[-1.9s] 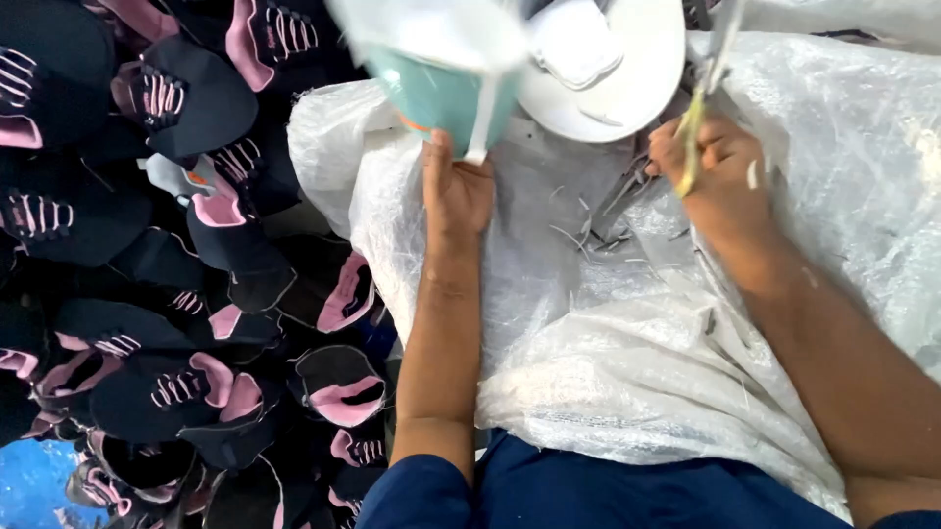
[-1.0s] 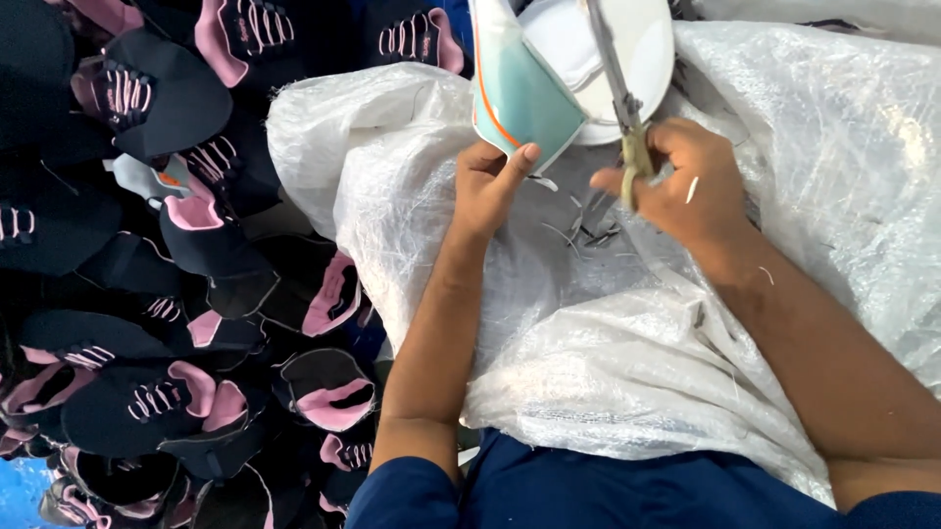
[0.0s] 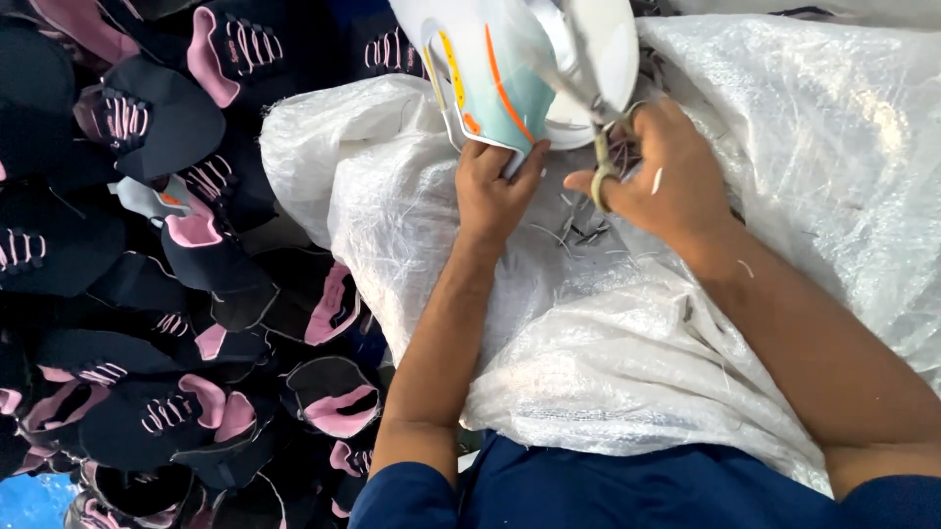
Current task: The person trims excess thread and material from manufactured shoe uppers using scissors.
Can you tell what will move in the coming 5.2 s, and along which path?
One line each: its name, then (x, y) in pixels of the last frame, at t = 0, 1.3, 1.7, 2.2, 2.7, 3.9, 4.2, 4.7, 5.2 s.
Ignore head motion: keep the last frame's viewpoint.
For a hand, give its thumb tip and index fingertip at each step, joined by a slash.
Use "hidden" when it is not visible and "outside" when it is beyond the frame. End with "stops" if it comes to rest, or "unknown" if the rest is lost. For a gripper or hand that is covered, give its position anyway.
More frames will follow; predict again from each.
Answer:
large scissors with brass handles: (600, 115) (618, 92) (597, 115) (592, 118) (560, 154) (588, 126) (694, 71) (760, 50) (728, 51)
white and mint shoe upper: (482, 71) (482, 74) (487, 75) (400, 87) (417, 85) (427, 103) (469, 249) hidden hidden
left hand: (543, 150)/(528, 135) (531, 149)/(517, 145) (544, 157)/(530, 142) (393, 138)/(386, 102) (382, 146)/(403, 100) (408, 158)/(405, 121) (321, 258)/(373, 240) (430, 3)/outside (501, 82)/(497, 77)
right hand: (567, 187)/(618, 135) (593, 155)/(618, 155) (572, 181)/(620, 157) (592, 170)/(622, 171) (556, 225)/(597, 173) (580, 175)/(622, 176) (644, 127)/(651, 138) (703, 98)/(699, 127) (677, 104)/(675, 127)

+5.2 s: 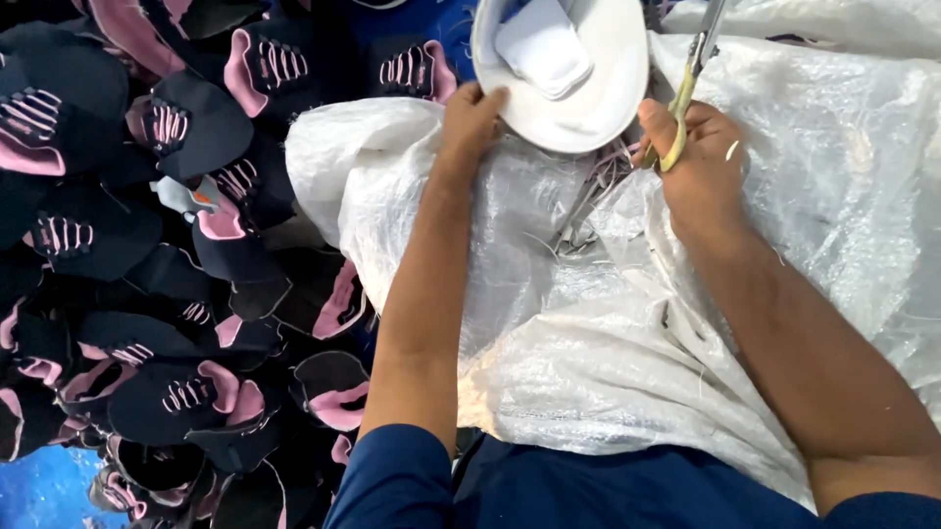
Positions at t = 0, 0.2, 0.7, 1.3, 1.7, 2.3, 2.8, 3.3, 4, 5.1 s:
large scissors with brass handles: (694, 62) (679, 64) (568, 146) (550, 175) (555, 169) (556, 163) (567, 162) (572, 159) (563, 174) (604, 129)
white and mint shoe upper: (559, 62) (520, 79) (482, 124) (454, 115) (458, 120) (458, 119) (464, 123) (466, 126) (467, 127) (440, 119)
left hand: (503, 89)/(502, 86) (457, 118)/(446, 95) (437, 174)/(481, 139) (468, 161)/(458, 131) (469, 161)/(452, 131) (468, 162)/(455, 136) (464, 164)/(454, 135) (464, 162)/(449, 134) (458, 156)/(447, 129) (483, 162)/(466, 137)
right hand: (648, 108)/(648, 131) (631, 116)/(636, 136) (568, 186)/(581, 178) (564, 218)/(596, 195) (585, 204)/(594, 189) (563, 212)/(607, 190) (588, 200)/(605, 178) (599, 198)/(611, 178) (590, 209)/(606, 185) (582, 163)/(607, 162)

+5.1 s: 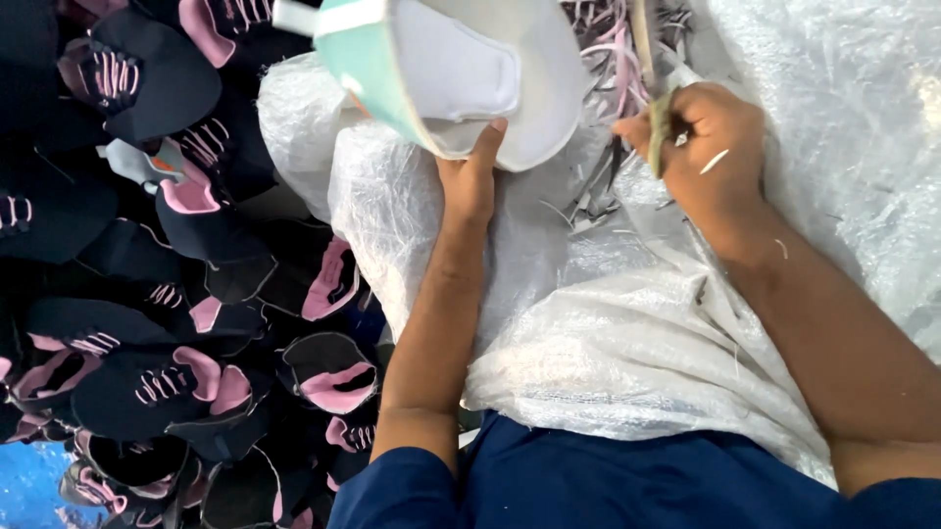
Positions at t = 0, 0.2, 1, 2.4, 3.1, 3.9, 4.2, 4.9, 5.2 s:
large scissors with brass handles: (651, 88) (613, 108) (697, 85) (601, 113) (565, 197) (561, 192) (577, 157) (577, 172) (566, 171)
white and mint shoe upper: (448, 73) (449, 75) (530, 92) (448, 204) (460, 203) (457, 203) (462, 201) (466, 194) (463, 201)
left hand: (498, 125)/(475, 95) (514, 128)/(475, 94) (522, 135)/(484, 83) (417, 154)/(377, 89) (450, 163)/(454, 160) (465, 176)/(466, 172) (401, 140)/(402, 111) (430, 173)/(422, 153) (434, 172)/(429, 163)
right hand: (622, 129)/(650, 128) (614, 152)/(621, 150) (664, 108)/(656, 124) (580, 175)/(595, 160) (610, 239)/(614, 202) (611, 225)/(611, 194) (616, 195)/(637, 170) (615, 211)/(635, 187) (618, 208)/(624, 182)

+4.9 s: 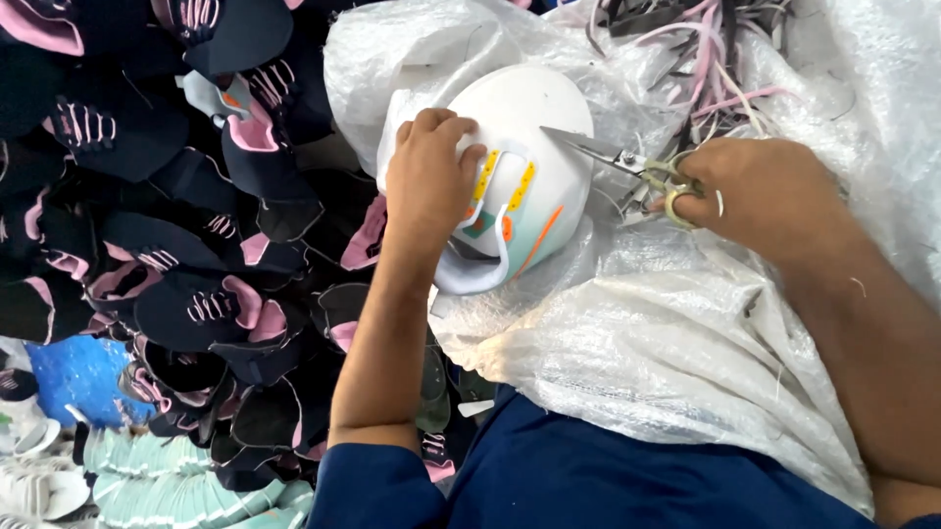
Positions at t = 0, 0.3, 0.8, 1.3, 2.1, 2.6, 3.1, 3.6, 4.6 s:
large scissors with brass handles: (632, 163) (620, 162) (602, 188) (663, 115) (688, 83) (677, 68) (660, 90) (624, 106) (626, 93)
white and mint shoe upper: (512, 176) (507, 183) (512, 185) (505, 177) (374, 100) (583, 166) (525, 187) (548, 173) (551, 176)
left hand: (477, 151)/(472, 129) (481, 151)/(477, 141) (505, 145)/(502, 143) (384, 136)/(296, 91) (532, 107)/(510, 43) (573, 70)/(535, 15) (560, 71)/(524, 23) (490, 152)/(466, 121) (484, 165)/(464, 137)
right hand: (668, 210)/(694, 186) (671, 207)/(682, 180) (630, 239)/(649, 207) (668, 171)/(686, 170) (664, 138)/(671, 136) (642, 130)/(651, 126) (642, 140)/(677, 129) (649, 163)/(675, 108) (632, 155)/(670, 116)

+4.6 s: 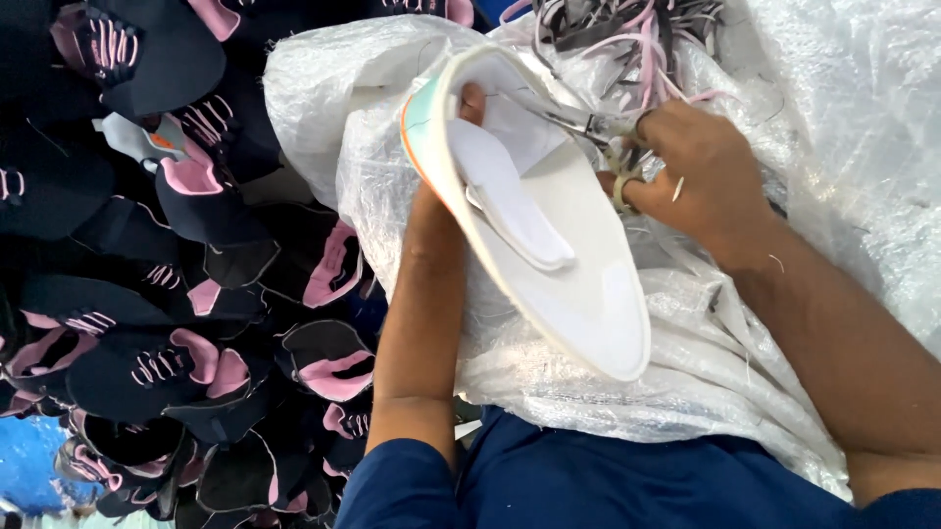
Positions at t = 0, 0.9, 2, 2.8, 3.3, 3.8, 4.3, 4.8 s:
large scissors with brass handles: (595, 126) (607, 126) (613, 151) (631, 119) (634, 110) (627, 123) (646, 106) (642, 111)
white and mint shoe upper: (526, 209) (504, 225) (384, 129) (424, 104) (458, 107) (453, 87) (427, 75) (476, 50)
left hand: (458, 202)/(435, 175) (467, 192)/(449, 170) (482, 186)/(468, 169) (567, 116)/(550, 95) (563, 116)/(550, 96) (558, 143)/(556, 111) (545, 129)/(572, 122) (503, 102)/(562, 139)
right hand: (608, 186)/(641, 146) (598, 195)/(640, 160) (601, 205)/(644, 193) (616, 175)/(647, 175) (634, 164)/(663, 148) (614, 181)/(650, 184) (622, 161)/(641, 175) (620, 168)/(649, 177)

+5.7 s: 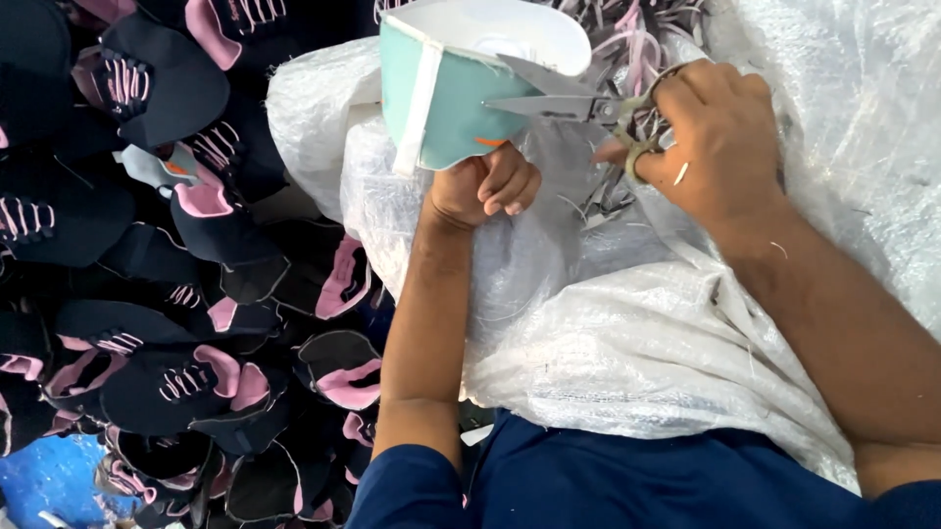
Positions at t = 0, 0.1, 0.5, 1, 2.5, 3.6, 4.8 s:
large scissors with brass handles: (606, 110) (612, 102) (625, 98) (610, 103) (631, 104) (895, 61) (665, 95)
white and mint shoe upper: (473, 76) (476, 81) (487, 82) (483, 78) (525, 90) (625, 76) (468, 136)
left hand: (466, 114)/(476, 187) (473, 117)/(482, 186) (509, 130)/(516, 164) (516, 134)/(539, 144) (546, 140)/(540, 109) (506, 104)/(483, 67) (418, 145)/(410, 146)
right hand: (616, 155)/(662, 114) (619, 152)/(667, 115) (655, 137)/(685, 126) (623, 149)/(678, 142) (610, 156)/(649, 140) (845, 65)/(865, 55) (619, 160)/(703, 77)

